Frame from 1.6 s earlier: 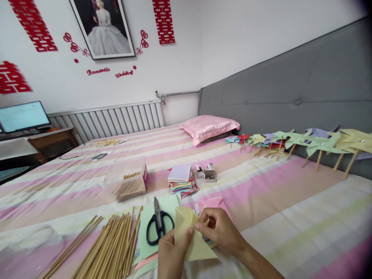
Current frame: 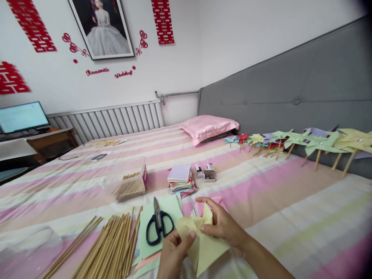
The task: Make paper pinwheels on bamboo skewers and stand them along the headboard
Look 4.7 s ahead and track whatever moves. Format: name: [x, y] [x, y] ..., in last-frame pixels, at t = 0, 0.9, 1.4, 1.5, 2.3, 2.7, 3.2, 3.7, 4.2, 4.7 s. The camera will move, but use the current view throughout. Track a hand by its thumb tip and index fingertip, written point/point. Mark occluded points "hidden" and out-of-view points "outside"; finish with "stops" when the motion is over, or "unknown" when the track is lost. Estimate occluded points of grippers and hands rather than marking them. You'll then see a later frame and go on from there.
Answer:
yellow paper pinwheel: [200, 235] [198, 235] [186, 231] [182, 230] [182, 229] [185, 226] [185, 226] [187, 226] [190, 228] [199, 234]
left hand: [195, 231]/[198, 226] [195, 230]/[194, 229] [185, 226]/[183, 221] [182, 224]/[178, 221] [184, 225]/[180, 221] [186, 224]/[184, 221] [189, 225]/[186, 222] [187, 225]/[186, 222] [191, 225]/[191, 219] [192, 229]/[195, 233]
right hand: [200, 227]/[197, 200] [200, 225]/[197, 203] [206, 205]/[204, 199] [204, 213]/[201, 207] [190, 227]/[192, 231] [192, 223]/[196, 229] [192, 222]/[197, 228] [191, 225]/[199, 222] [192, 221]/[197, 203] [200, 228]/[198, 208]

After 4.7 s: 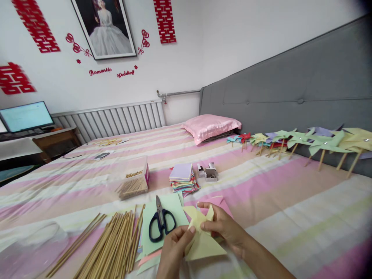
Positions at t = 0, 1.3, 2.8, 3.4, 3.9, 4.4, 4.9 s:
yellow paper pinwheel: [201, 231] [178, 227] [186, 218] [180, 221] stops
left hand: [194, 226]/[197, 230] [179, 223]/[176, 225] [189, 224]/[190, 229] [179, 222]/[180, 225] [179, 222]/[181, 225] [179, 223]/[180, 234] [179, 223]/[182, 230]
right hand: [202, 225]/[199, 206] [187, 251]/[179, 245] [189, 222]/[190, 235] [208, 201]/[206, 205] [210, 182]/[209, 180] [207, 180]/[207, 176] [206, 180]/[207, 177]

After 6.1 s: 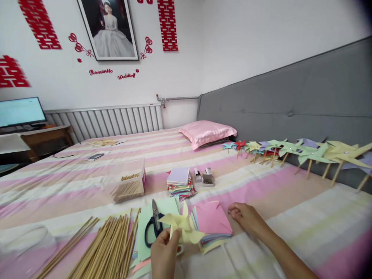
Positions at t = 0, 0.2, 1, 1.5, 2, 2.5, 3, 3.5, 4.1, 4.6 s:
yellow paper pinwheel: [183, 226] [183, 226] [186, 227] [186, 225] [187, 226] [188, 227] [192, 228] stops
left hand: [181, 226]/[182, 231] [183, 226]/[183, 230] [187, 227]/[188, 233] [188, 230]/[190, 235] [189, 230]/[191, 237] [189, 230]/[190, 241] [193, 231]/[194, 237] [195, 231]/[196, 237] [195, 232]/[196, 237] [197, 233]/[198, 237]
right hand: [234, 213]/[227, 212] [232, 212]/[229, 215] [202, 230]/[201, 236] [193, 233]/[190, 238] [193, 234]/[192, 237] [196, 232]/[198, 228] [195, 230]/[188, 227] stops

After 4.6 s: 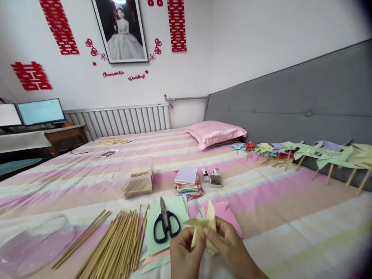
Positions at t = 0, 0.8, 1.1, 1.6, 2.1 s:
left hand: [207, 231]/[208, 235] [208, 234]/[207, 238] [178, 217]/[181, 220] [140, 230]/[144, 237] [130, 224]/[129, 226]

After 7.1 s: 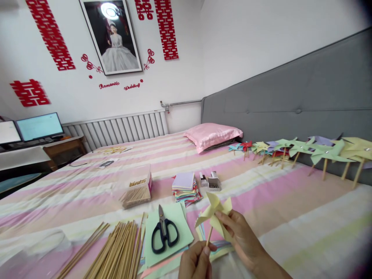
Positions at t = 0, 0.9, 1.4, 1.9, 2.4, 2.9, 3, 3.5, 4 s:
yellow paper pinwheel: [214, 212] [201, 204] [212, 212] [212, 213] [200, 206] [204, 207] [210, 209] [214, 212] [214, 212]
bamboo skewer: [209, 239] [197, 234] [204, 240] [204, 240] [196, 235] [199, 235] [203, 238] [207, 239] [207, 239]
silver thumbtack: hidden [201, 204] [211, 212] [211, 212] [200, 205] [204, 206] [209, 209] hidden hidden
left hand: [211, 244]/[218, 253] [200, 236]/[207, 244] [205, 241]/[213, 253] [205, 242]/[213, 254] [200, 236]/[207, 244] [202, 237]/[210, 247] [205, 240]/[213, 251] [209, 243]/[216, 254] [209, 243]/[216, 255]
right hand: [216, 210]/[217, 216] [214, 213]/[216, 223] [230, 198]/[225, 188] [229, 199]/[228, 200] [216, 212]/[220, 215] [219, 210]/[214, 205] [219, 209]/[213, 202] [215, 211]/[214, 212] [215, 211]/[211, 213]

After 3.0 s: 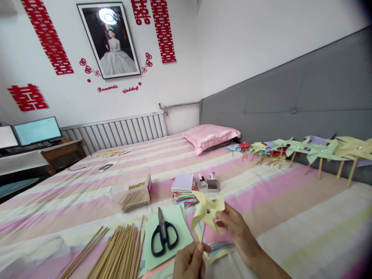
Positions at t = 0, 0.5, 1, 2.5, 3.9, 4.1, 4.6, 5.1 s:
yellow paper pinwheel: [208, 211] [213, 213] [212, 213] [208, 211] [205, 208] [207, 208] [209, 217] [214, 217]
right hand: [217, 210]/[212, 203] [214, 212]/[212, 214] [213, 212]/[210, 215] [214, 214]/[212, 216] [213, 213]/[211, 215] [212, 214]/[210, 215] [213, 214]/[211, 216] [216, 217]/[219, 220]

